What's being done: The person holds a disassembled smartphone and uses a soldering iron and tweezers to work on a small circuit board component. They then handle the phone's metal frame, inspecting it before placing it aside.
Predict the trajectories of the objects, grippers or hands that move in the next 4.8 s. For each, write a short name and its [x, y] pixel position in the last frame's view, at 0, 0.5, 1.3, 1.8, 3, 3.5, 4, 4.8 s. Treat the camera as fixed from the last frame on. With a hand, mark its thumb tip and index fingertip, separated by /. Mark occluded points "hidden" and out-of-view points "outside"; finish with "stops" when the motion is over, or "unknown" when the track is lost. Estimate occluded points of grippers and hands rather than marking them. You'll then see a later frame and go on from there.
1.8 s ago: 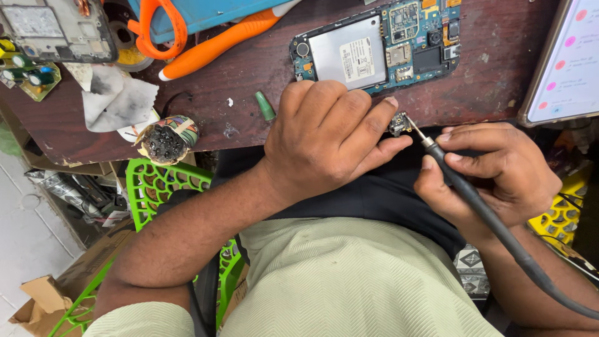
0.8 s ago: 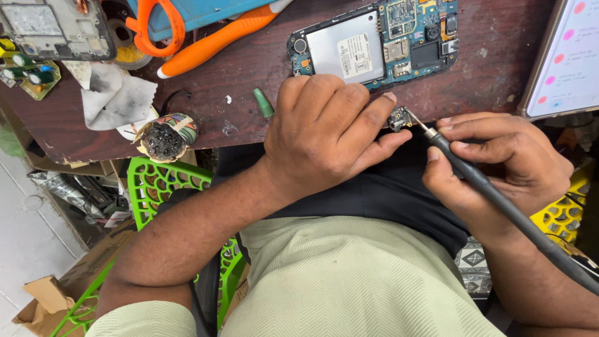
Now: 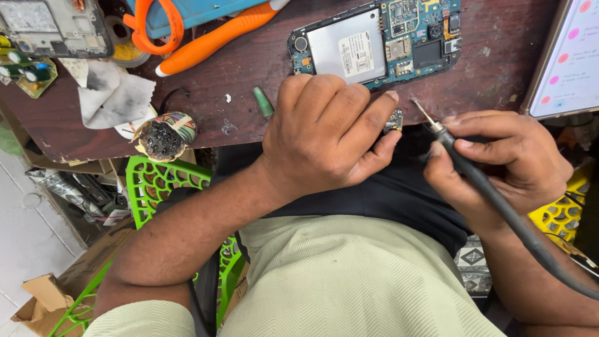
black-handled soldering iron: [476, 178] [471, 181] [482, 175] [485, 173] [476, 181] [479, 185] [484, 180] [486, 169]
small black circuit board: [394, 120] [385, 95] [384, 118] hidden [240, 75] stops
left hand: [389, 129]/[386, 97] [383, 136]/[381, 106] [371, 149]/[381, 141] [252, 96]/[253, 68] outside unknown
right hand: [434, 143]/[471, 148] [431, 142]/[463, 151] [443, 144]/[476, 151] [448, 140]/[478, 153] [444, 158]/[474, 163] [443, 157]/[471, 162] [449, 148]/[478, 155] [453, 138]/[482, 149]

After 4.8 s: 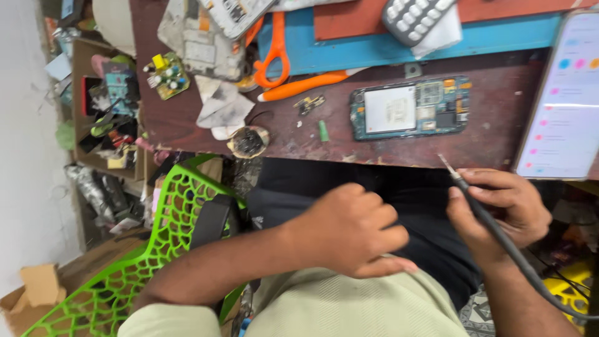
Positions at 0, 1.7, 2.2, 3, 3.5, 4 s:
black-handled soldering iron: [480, 213] [490, 222] [494, 221] [486, 216] [479, 217] [482, 219]
metal tweezers: hidden hidden hidden [347, 259] [322, 257] [342, 242]
right hand: [455, 186]/[477, 196] [466, 197]/[489, 205] [470, 198]/[493, 204] [460, 196]/[485, 200] [453, 191]/[476, 199] [454, 191]/[478, 198]

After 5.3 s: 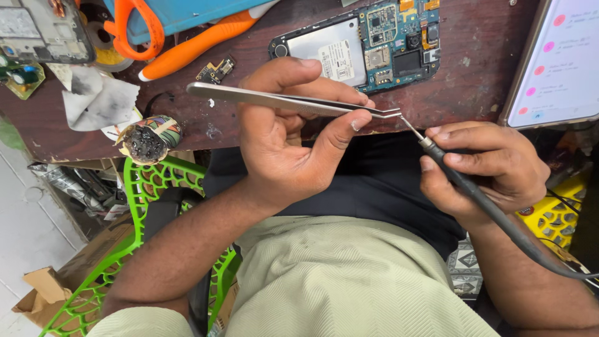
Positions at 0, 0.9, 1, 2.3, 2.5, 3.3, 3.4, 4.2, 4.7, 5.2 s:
black-handled soldering iron: [463, 183] [462, 182] [462, 182] [465, 183] [465, 183] [464, 183] [463, 184] [470, 170] [468, 170] [466, 167]
metal tweezers: [295, 102] [293, 100] [293, 100] [296, 97] [295, 97] [297, 111] [303, 113] [320, 109] [320, 108] [313, 94]
left hand: [358, 117]/[309, 68] [358, 117]/[312, 69] [358, 117]/[312, 69] [360, 115]/[314, 69] [359, 116]/[312, 69] [358, 117]/[307, 91] [361, 115]/[312, 96] [381, 103]/[339, 90] [382, 102]/[343, 88] [376, 97]/[333, 76]
right hand: [423, 152]/[456, 155] [422, 152]/[455, 154] [422, 153]/[455, 154] [424, 151]/[457, 154] [424, 150]/[457, 154] [423, 152]/[456, 154] [422, 152]/[456, 155] [438, 140]/[460, 138] [435, 136]/[457, 136] [431, 135]/[456, 136]

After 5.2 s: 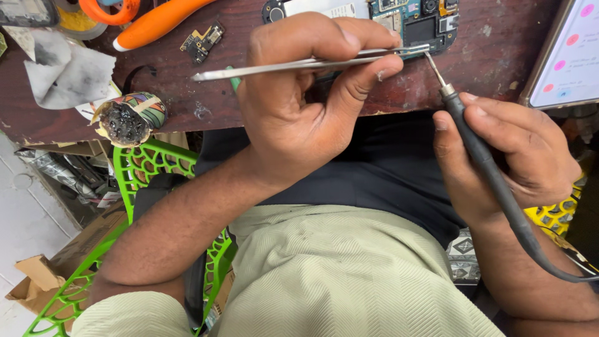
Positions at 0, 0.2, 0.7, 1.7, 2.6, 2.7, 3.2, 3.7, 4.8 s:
metal tweezers: [314, 64] [315, 66] [315, 67] [323, 77] [323, 86] stops
left hand: [386, 68]/[337, 40] [389, 70]/[341, 43] [390, 70]/[343, 46] [394, 77]/[351, 58] [394, 78]/[351, 64] [394, 80]/[350, 64] [393, 81]/[349, 60] [393, 80]/[349, 61] [393, 75]/[348, 64]
right hand: [442, 116]/[471, 117] [446, 118]/[472, 115] [449, 120]/[473, 115] [450, 119]/[474, 117] [451, 120]/[473, 115] [450, 119]/[473, 115] [451, 118]/[475, 116] [451, 120]/[481, 120] [452, 120]/[485, 115]

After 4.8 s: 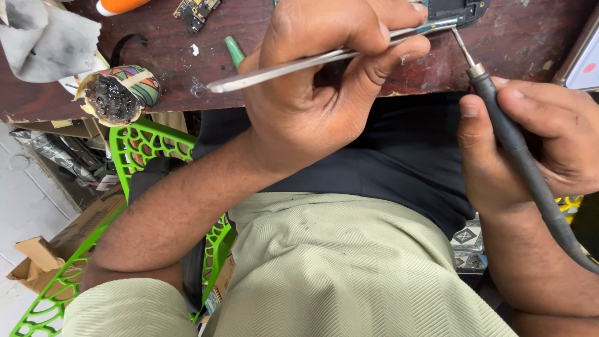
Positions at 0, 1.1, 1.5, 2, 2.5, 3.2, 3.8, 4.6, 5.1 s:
metal tweezers: [334, 56] [334, 56] [338, 56] [339, 62] [333, 60] [332, 61] [328, 59] [326, 54] [316, 44]
left hand: [416, 45]/[368, 28] [409, 47]/[372, 30] [411, 45]/[376, 28] [412, 45]/[376, 32] [410, 54]/[366, 34] [413, 51]/[373, 42] [410, 55]/[368, 41] [404, 54]/[366, 35] [401, 51]/[361, 27]

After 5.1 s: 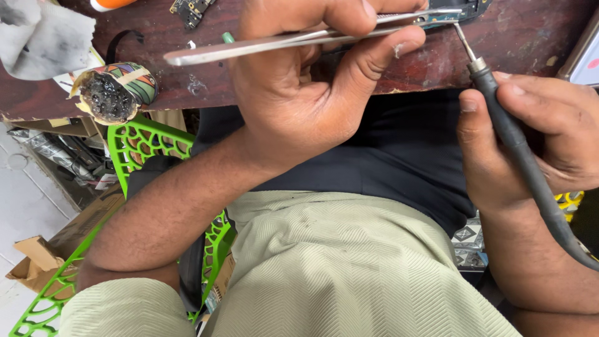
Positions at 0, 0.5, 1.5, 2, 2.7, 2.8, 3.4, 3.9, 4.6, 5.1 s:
black-handled soldering iron: [513, 137] [509, 137] [510, 137] [507, 137] [511, 137] [511, 137] [509, 139] [525, 163] hidden hidden
metal tweezers: [314, 37] [320, 46] [324, 45] [320, 44] [311, 39] [312, 39] [319, 68] [302, 254] [424, 151] hidden
left hand: [400, 45]/[360, 19] [400, 49]/[361, 26] [405, 46]/[368, 28] [403, 42]/[365, 20] [399, 40]/[357, 18] [397, 40]/[356, 18] [398, 59]/[336, 37] [355, 176]/[357, 215] unknown
right hand: [471, 99]/[509, 98] [466, 100]/[505, 99] [469, 100]/[506, 102] [467, 101]/[504, 99] [470, 99]/[508, 98] [470, 99]/[508, 98] [473, 105]/[507, 106] [503, 120]/[538, 127] outside outside

